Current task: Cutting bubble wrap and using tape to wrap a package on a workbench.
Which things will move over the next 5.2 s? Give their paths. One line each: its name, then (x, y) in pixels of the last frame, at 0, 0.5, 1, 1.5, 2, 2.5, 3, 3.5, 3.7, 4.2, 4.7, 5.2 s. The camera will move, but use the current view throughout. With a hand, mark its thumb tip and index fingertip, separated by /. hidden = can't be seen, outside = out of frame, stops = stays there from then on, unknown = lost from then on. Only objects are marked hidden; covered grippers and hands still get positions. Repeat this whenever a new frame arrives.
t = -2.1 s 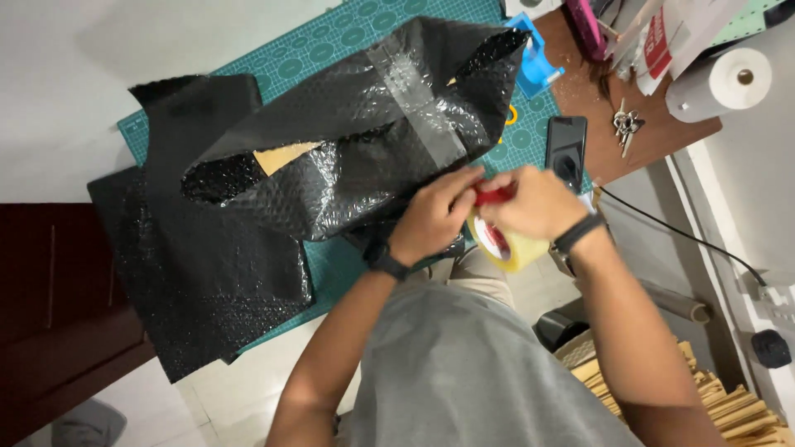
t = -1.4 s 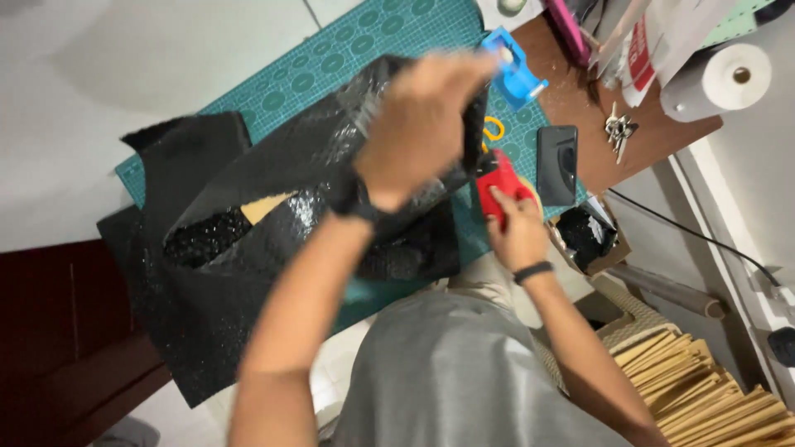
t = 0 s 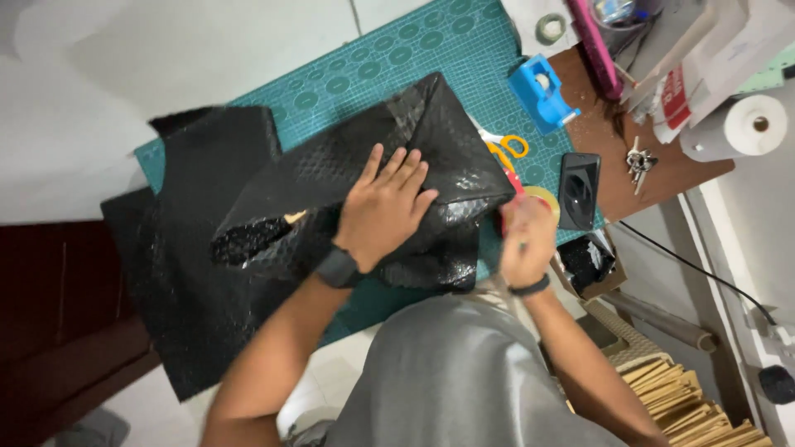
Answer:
package wrapped in black bubble wrap: (366, 186) (364, 189) (354, 186) (350, 195) (348, 198) (346, 198) (361, 194) (364, 188) stops
red tape dispenser with clear packing tape: (532, 202) (529, 203) (550, 115) (433, 86) (433, 108) (456, 179) (518, 281) (534, 289) (518, 302) (513, 319) (510, 320) (504, 317)
left hand: (435, 194)/(427, 163) (439, 184)/(423, 165) (438, 193)/(420, 163) (434, 195)/(415, 160) (431, 196)/(415, 162) (434, 200)/(417, 165) (439, 199)/(422, 166) (431, 202)/(416, 179) (457, 246)/(447, 213) (469, 270)/(476, 273) (471, 276)/(469, 287) (428, 245)/(466, 276)
right hand: (520, 221)/(525, 196) (518, 217)/(531, 192) (555, 158)/(575, 71) (407, 59)/(415, 50) (400, 83)/(417, 72) (442, 173)/(447, 138) (520, 307)/(522, 263) (518, 291)/(514, 260) (535, 346)/(520, 291) (526, 345)/(514, 312) (524, 341)/(512, 316) (515, 341)/(506, 311)

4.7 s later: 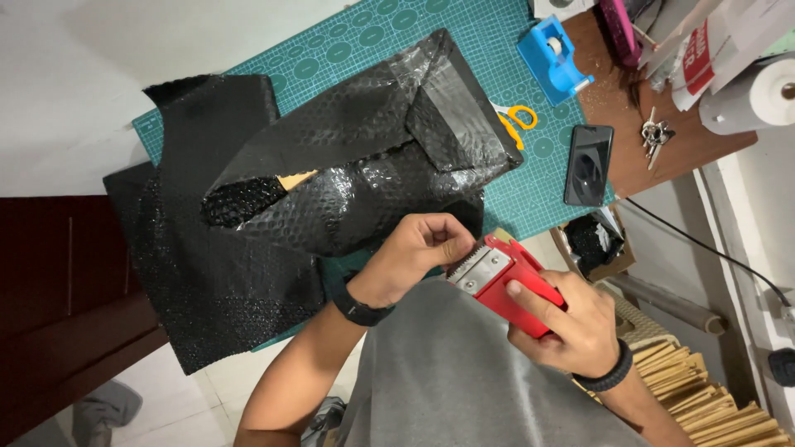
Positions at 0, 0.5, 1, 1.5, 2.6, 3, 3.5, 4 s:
red tape dispenser with clear packing tape: (512, 286) (505, 281) (489, 261) (499, 253) (507, 259) (496, 273) (493, 284) (496, 258)
left hand: (472, 240)/(470, 252) (428, 208)/(467, 241) (437, 168)/(450, 176) unknown
right hand: (526, 311)/(514, 284) (517, 311)/(508, 278) (491, 305)/(497, 249) (492, 293)/(506, 241) (516, 299)/(513, 246) (502, 306)/(496, 267) (487, 321)/(498, 271) (487, 264)/(477, 232)

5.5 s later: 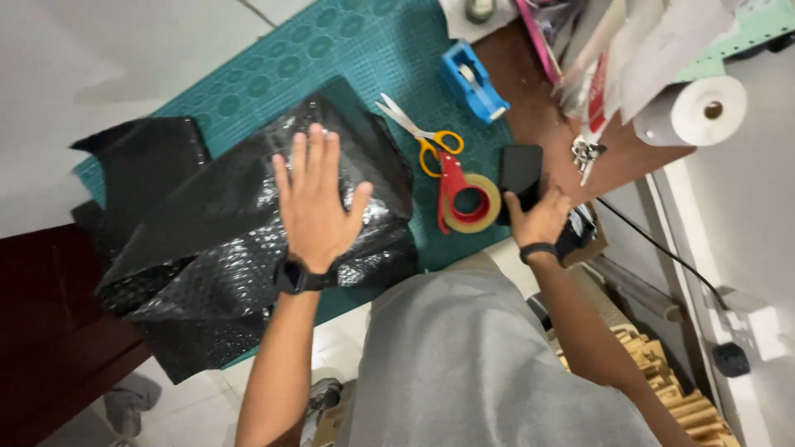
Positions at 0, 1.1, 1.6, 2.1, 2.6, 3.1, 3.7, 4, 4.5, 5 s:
package wrapped in black bubble wrap: (261, 209) (234, 228) (274, 201) (303, 211) (267, 232) (280, 222) (276, 213) (277, 215) (282, 202) (283, 198)
black smartphone: (520, 180) (521, 179) (505, 191) stops
left hand: (367, 184)/(332, 135) (275, 260)/(273, 230) (69, 238)/(131, 193) (150, 285)/(192, 269) (185, 345)/(185, 305) (272, 414)/(264, 332) (260, 301)/(253, 289) (252, 290)/(242, 284) (242, 273)/(238, 270) (240, 269)/(236, 268)
right hand: (508, 196)/(551, 179) (528, 191)/(558, 181) (368, 242)/(406, 208) (377, 211)/(378, 192) (292, 247)/(291, 210) (302, 364)/(264, 314) (287, 314)/(274, 289) (270, 289)/(257, 263) (273, 264)/(273, 257) (269, 259)/(269, 245)

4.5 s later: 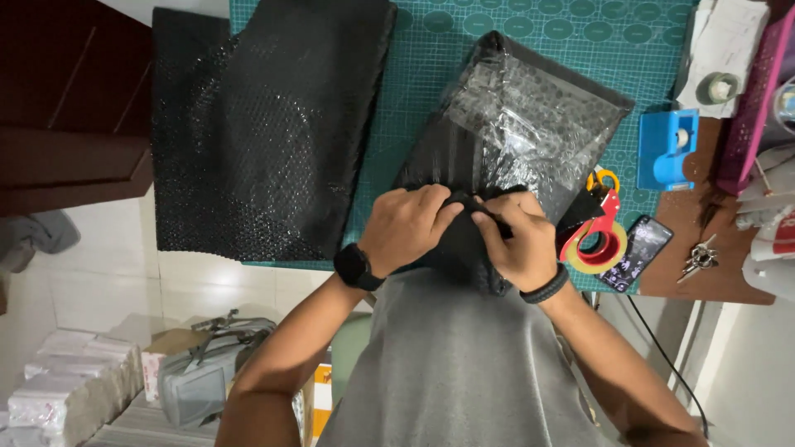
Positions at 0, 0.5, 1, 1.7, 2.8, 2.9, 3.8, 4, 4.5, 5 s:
package wrapped in black bubble wrap: (509, 159) (509, 153) (502, 155) (504, 162) (486, 162) (489, 166) (484, 206) (478, 204) (472, 184) (494, 166)
red tape dispenser with clear packing tape: (595, 238) (595, 238) (595, 238) (589, 239) (700, 252) (719, 251) (469, 112) (482, 123) (541, 175) (578, 209)
left hand: (460, 206)/(445, 199) (456, 200)/(443, 196) (457, 210)/(452, 206) (503, 248)/(483, 204) (492, 241)/(478, 202) (495, 244)/(480, 203) (487, 244)/(474, 206) (486, 245)/(474, 207) (483, 251)/(478, 220) (491, 240)/(485, 212)
right hand: (477, 212)/(483, 206) (478, 206)/(494, 194) (478, 205)/(495, 191) (611, 213)/(620, 212) (760, 292)/outside (762, 322)/outside (393, 164)/(392, 125) (393, 176)/(402, 145) (484, 234)/(510, 221) (597, 278)/(587, 225)

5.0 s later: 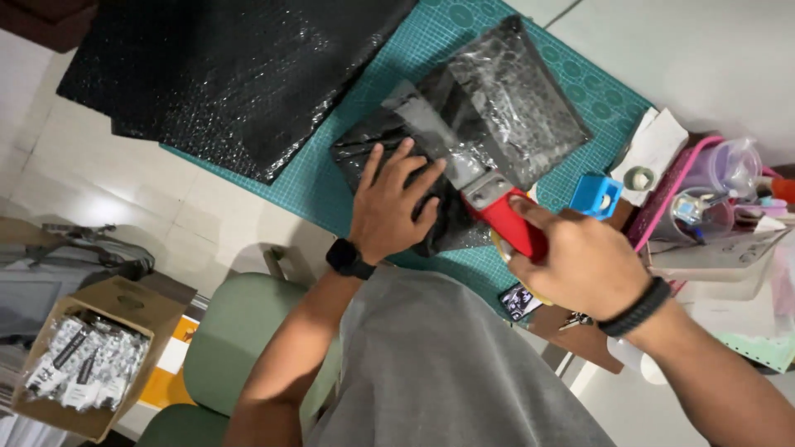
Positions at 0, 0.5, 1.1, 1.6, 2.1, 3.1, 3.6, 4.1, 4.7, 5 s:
package wrapped in black bubble wrap: (462, 134) (471, 134) (470, 133) (471, 134) (484, 135) (466, 134) stops
red tape dispenser with clear packing tape: (509, 217) (527, 222) (508, 222) (504, 224) (513, 257) (488, 316) (459, 280) (493, 292) (470, 278) (498, 288)
left hand: (435, 194)/(442, 162) (440, 196)/(439, 166) (438, 192)/(445, 166) (436, 195)/(460, 163) (481, 243)/(504, 215) (461, 263)/(462, 265) (401, 170)/(408, 170) (421, 117)/(415, 77) (443, 214)/(440, 218) (326, 58)/(342, 68)
right hand: (513, 253)/(520, 210) (522, 259)/(528, 204) (511, 261)/(515, 203) (501, 261)/(510, 216) (505, 280)/(512, 246) (485, 357)/(491, 308) (464, 325)/(466, 271) (488, 322)/(506, 281) (473, 321)/(478, 277) (494, 329)/(502, 282)

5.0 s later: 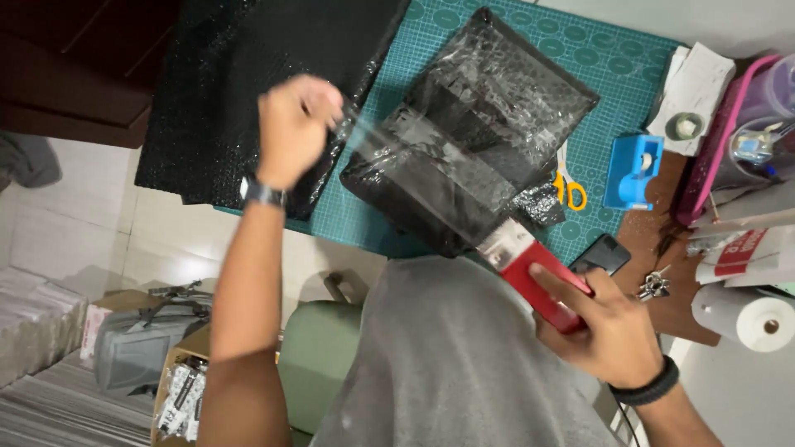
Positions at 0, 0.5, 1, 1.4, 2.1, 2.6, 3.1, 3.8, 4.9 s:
package wrapped in black bubble wrap: (470, 134) (470, 134) (470, 134) (470, 134) (470, 134) (470, 134) (470, 134) (473, 137) (482, 118)
red tape dispenser with clear packing tape: (534, 276) (529, 263) (547, 273) (546, 306) (464, 296) (482, 282) (505, 285) (549, 298) (537, 261)
left hand: (326, 103)/(341, 108) (377, 126)/(356, 100) (492, 234)/(496, 203) (503, 255)/(509, 244) (380, 234)/(418, 252) (315, 131)/(321, 132) (377, 136)/(364, 122) (465, 259)/(482, 237) (469, 203)/(489, 223)
right hand: (542, 317)/(538, 269) (529, 301)/(523, 260) (540, 298)/(539, 263) (557, 345)/(555, 297) (482, 334)/(464, 294) (494, 328)/(483, 278) (508, 326)/(507, 290) (550, 303)/(530, 269) (547, 290)/(539, 257)

